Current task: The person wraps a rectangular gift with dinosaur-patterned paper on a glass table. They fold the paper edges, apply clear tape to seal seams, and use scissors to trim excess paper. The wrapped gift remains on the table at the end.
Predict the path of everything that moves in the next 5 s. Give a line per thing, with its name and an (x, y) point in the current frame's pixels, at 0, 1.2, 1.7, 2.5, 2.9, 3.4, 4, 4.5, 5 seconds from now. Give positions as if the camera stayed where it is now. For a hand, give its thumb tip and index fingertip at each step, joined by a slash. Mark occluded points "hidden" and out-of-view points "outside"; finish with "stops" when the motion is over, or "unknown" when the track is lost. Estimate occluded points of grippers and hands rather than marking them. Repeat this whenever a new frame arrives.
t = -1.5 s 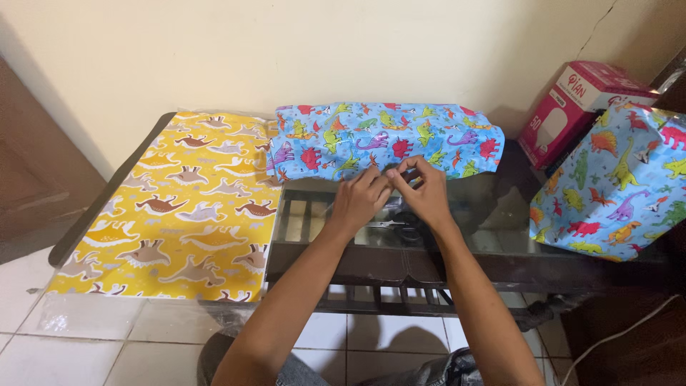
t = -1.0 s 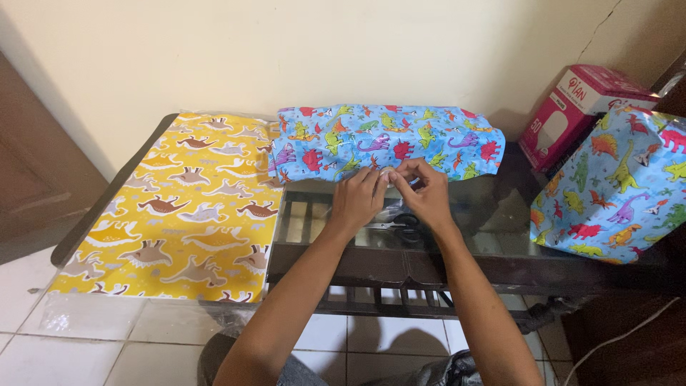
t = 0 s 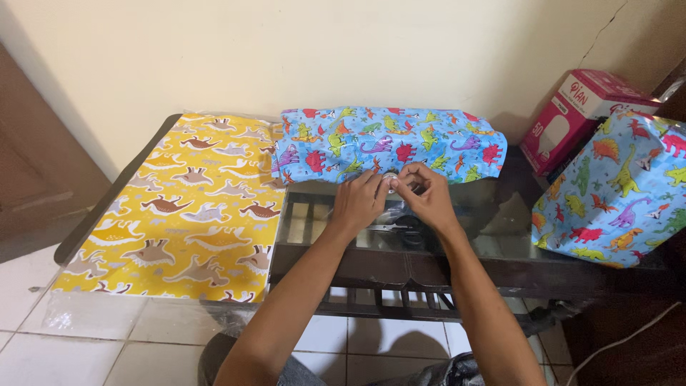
left hand: (387, 181)/(382, 182) (387, 177)/(381, 181) (388, 178)/(384, 178) (393, 188)/(387, 179) (391, 190)/(387, 181) (389, 195)/(387, 185) (385, 179)/(384, 164) stops
right hand: (394, 182)/(400, 179) (395, 174)/(400, 167) (395, 175)/(397, 166) (397, 177)/(395, 166) (391, 181)/(396, 169) (392, 182)/(391, 171) (395, 178)/(397, 168) (389, 182)/(395, 175) (386, 182)/(394, 181)

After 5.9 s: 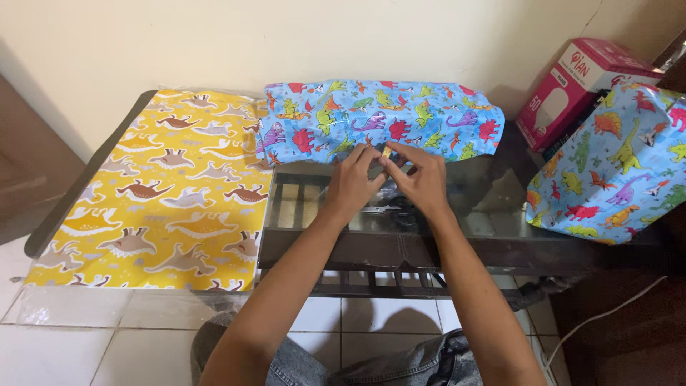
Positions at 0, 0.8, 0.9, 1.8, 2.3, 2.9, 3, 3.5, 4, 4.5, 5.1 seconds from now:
small roll of clear tape: (385, 154) (383, 157) (384, 160) (377, 161) stops
left hand: (386, 170)/(378, 157) (382, 171)/(375, 161) (382, 173)/(377, 164) (383, 174)/(374, 152) (382, 173)/(374, 151) (374, 170)/(365, 159) (377, 166)/(367, 150) (388, 167)/(374, 148) (382, 167)/(360, 156) (386, 171)/(364, 151) (383, 168)/(372, 150)
right hand: (382, 160)/(389, 141) (384, 163)/(385, 142) (383, 165)/(382, 147) (384, 161)/(389, 156) (382, 161)/(389, 155) (375, 171)/(379, 154) (377, 168)/(380, 148) (384, 165)/(385, 147) (380, 171)/(380, 152) (389, 162)/(385, 150) (387, 163)/(386, 150)

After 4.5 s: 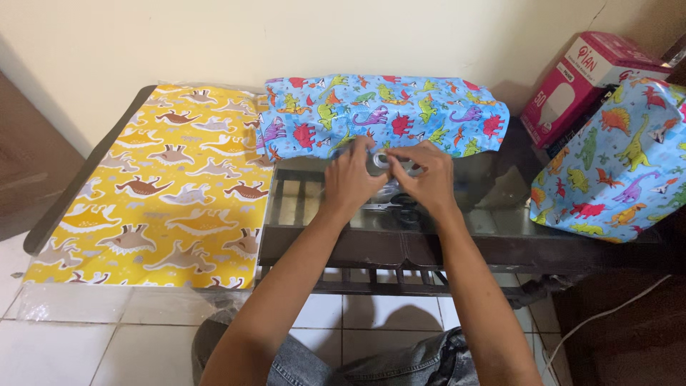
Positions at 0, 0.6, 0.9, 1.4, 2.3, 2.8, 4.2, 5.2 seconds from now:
left hand: (389, 168)/(367, 147) (386, 165)/(375, 146) (386, 162)/(374, 142) (385, 165)/(382, 138) (379, 163)/(391, 136) (392, 167)/(385, 137) (382, 153)/(381, 138) (391, 172)/(385, 159)

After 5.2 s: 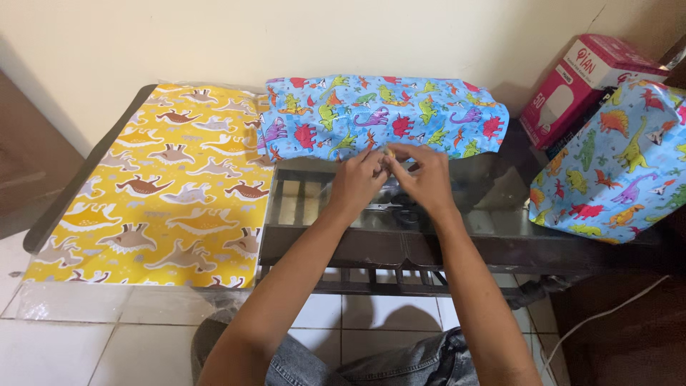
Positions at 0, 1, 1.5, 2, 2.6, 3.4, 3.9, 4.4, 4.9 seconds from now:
small roll of clear tape: (388, 157) (380, 165) (380, 168) (379, 169) (379, 169) (380, 167) stops
left hand: (389, 172)/(383, 159) (378, 179)/(376, 162) (378, 181)/(375, 165) (378, 183)/(376, 165) (379, 180)/(378, 162) (382, 177)/(375, 157) (384, 181)/(378, 159) (387, 180)/(377, 162) (392, 176)/(374, 168)
right hand: (389, 159)/(390, 143) (382, 171)/(390, 166) (381, 170)/(387, 167) (380, 169)/(386, 165) (382, 169)/(387, 165) (387, 170)/(387, 158) (390, 167)/(390, 161) (390, 164)/(394, 158) (392, 161)/(396, 156)

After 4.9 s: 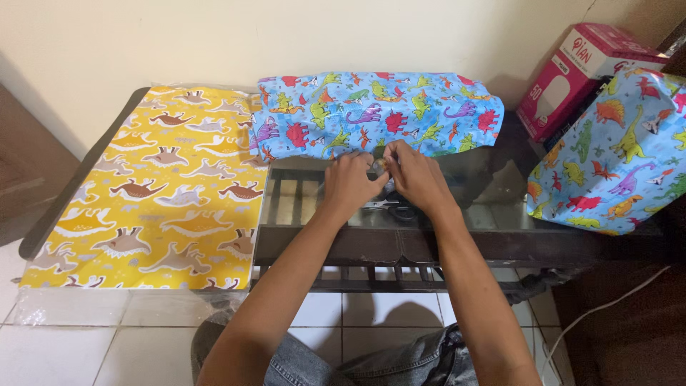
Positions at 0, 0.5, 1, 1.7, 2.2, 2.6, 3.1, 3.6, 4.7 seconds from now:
small roll of clear tape: (379, 164) (382, 163) (384, 160) (373, 162) (372, 162) (378, 160) (379, 142) (380, 120) (378, 111)
left hand: (388, 174)/(370, 167) (387, 165)/(377, 147) (387, 159)/(383, 153) (382, 160)/(376, 152) (380, 156)/(376, 151) (381, 147)/(376, 144) (376, 122)/(376, 122) (373, 100)/(373, 98) (363, 94)/(363, 92)
right hand: (387, 159)/(391, 154) (389, 155)/(394, 149) (390, 152)/(395, 146) (384, 130)/(380, 77) (387, 129)/(380, 77) (395, 148)/(397, 127) (380, 151)/(390, 124) (380, 131)/(388, 110) (375, 115)/(382, 101)

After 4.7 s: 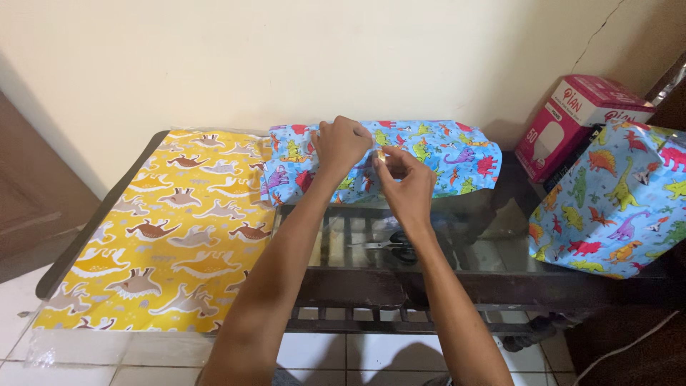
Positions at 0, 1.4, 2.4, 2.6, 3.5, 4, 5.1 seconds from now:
small roll of clear tape: (379, 158) (377, 162) (373, 166) (369, 166) (356, 165) (355, 167) (353, 171)
black-handled scissors: (390, 246) (390, 246) (390, 246) (390, 246) (390, 241) (412, 221) (391, 167)
left hand: (366, 140)/(366, 138) (364, 152)/(369, 148) (363, 166)/(371, 148) (366, 173)/(362, 158) (358, 178)/(350, 169) (357, 180)/(349, 173) (355, 182)/(347, 174)
right hand: (377, 161)/(383, 148) (375, 167)/(381, 153) (371, 173)/(378, 154) (385, 193)/(385, 178) (411, 252)/(390, 231) (413, 232)/(409, 208) (413, 181)/(399, 160)

